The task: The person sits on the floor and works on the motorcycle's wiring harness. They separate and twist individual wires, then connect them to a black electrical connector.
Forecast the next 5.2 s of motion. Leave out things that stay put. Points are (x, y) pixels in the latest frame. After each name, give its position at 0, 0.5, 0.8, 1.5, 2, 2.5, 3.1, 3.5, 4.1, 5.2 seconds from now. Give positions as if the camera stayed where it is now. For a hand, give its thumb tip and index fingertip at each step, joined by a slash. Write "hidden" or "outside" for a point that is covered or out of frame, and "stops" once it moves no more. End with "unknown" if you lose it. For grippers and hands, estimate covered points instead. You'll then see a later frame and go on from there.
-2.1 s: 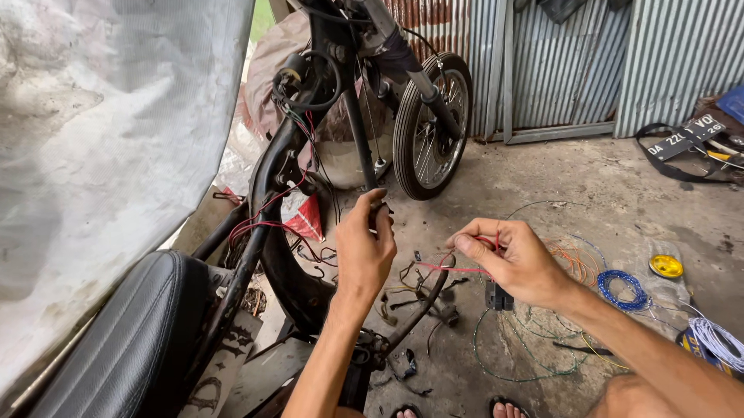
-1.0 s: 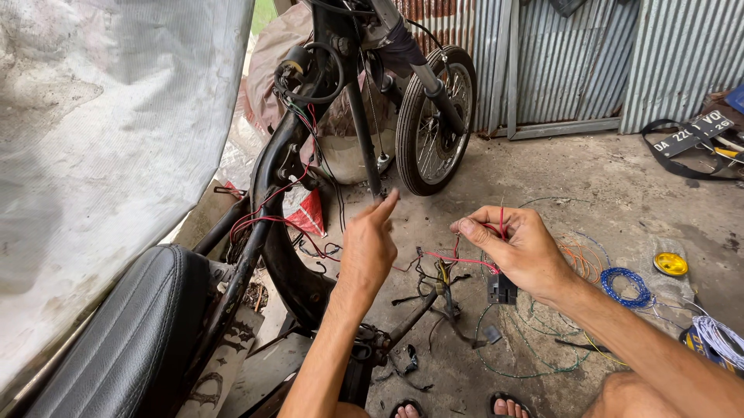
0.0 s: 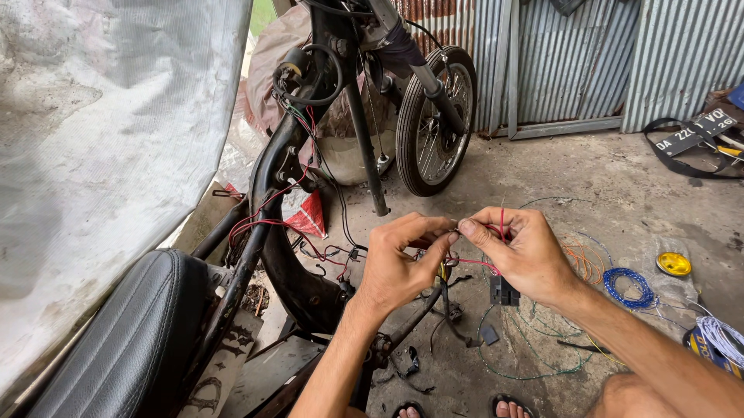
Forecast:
black connector with red wires: (503, 289) (504, 287) (504, 284) (496, 248) (509, 286) (511, 292) (503, 271) (511, 289) (514, 289) (507, 279)
black wiring harness with colored wires: (444, 293) (435, 297) (445, 294) (469, 291) (454, 300) (469, 287) (475, 294) (466, 288) (461, 288) (451, 284)
left hand: (454, 236)/(456, 227) (434, 217)/(441, 218) (441, 228)/(447, 226) (453, 234)/(455, 250) (461, 243)/(461, 239) (453, 242)/(455, 246) (461, 236)/(462, 245) (458, 242)/(456, 243) (456, 241)/(450, 237) (385, 204)/(411, 212)
right hand: (460, 222)/(458, 238) (449, 239)/(447, 234) (456, 237)/(449, 237) (466, 240)/(471, 247) (473, 232)/(472, 251) (474, 226)/(466, 242) (473, 238)/(469, 246) (473, 228)/(473, 247) (465, 247)/(462, 246) (462, 219)/(459, 223)

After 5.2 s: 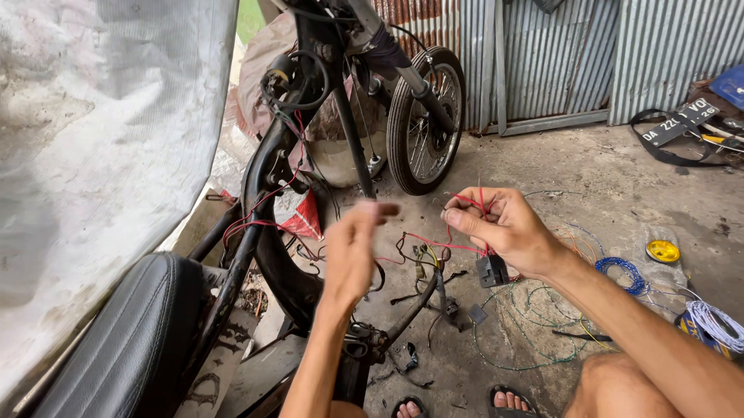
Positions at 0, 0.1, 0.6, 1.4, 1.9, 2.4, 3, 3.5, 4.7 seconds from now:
black connector with red wires: (492, 269) (489, 269) (494, 261) (468, 277) (459, 292) (461, 294) (457, 283) (466, 290) (454, 272)
black wiring harness with colored wires: (438, 276) (437, 281) (399, 284) (403, 282) (431, 299) (432, 289) (416, 275) (415, 289) (428, 277)
left hand: (372, 201)/(399, 209) (423, 241)/(429, 226) (422, 248)/(417, 217) (426, 239)/(409, 219) (440, 239)/(421, 217) (428, 234)/(417, 226) (415, 224)/(423, 226) (426, 236)/(430, 230) (429, 239)/(429, 245)
right hand: (447, 214)/(444, 218) (448, 211)/(445, 213) (449, 229)/(447, 223) (431, 232)/(426, 236) (429, 222)/(425, 230) (425, 229)/(421, 235) (434, 227)/(428, 230) (444, 223)/(435, 226) (452, 201)/(452, 211)

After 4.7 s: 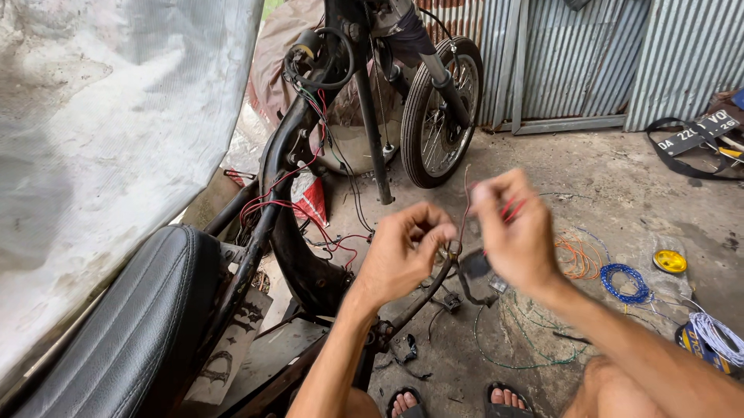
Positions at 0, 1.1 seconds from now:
black connector with red wires: (475, 262) (453, 227)
black wiring harness with colored wires: (453, 265) (405, 268)
left hand: (454, 227)/(453, 233) (418, 226)/(416, 221)
right hand: (480, 190)/(479, 200) (492, 169)/(488, 166)

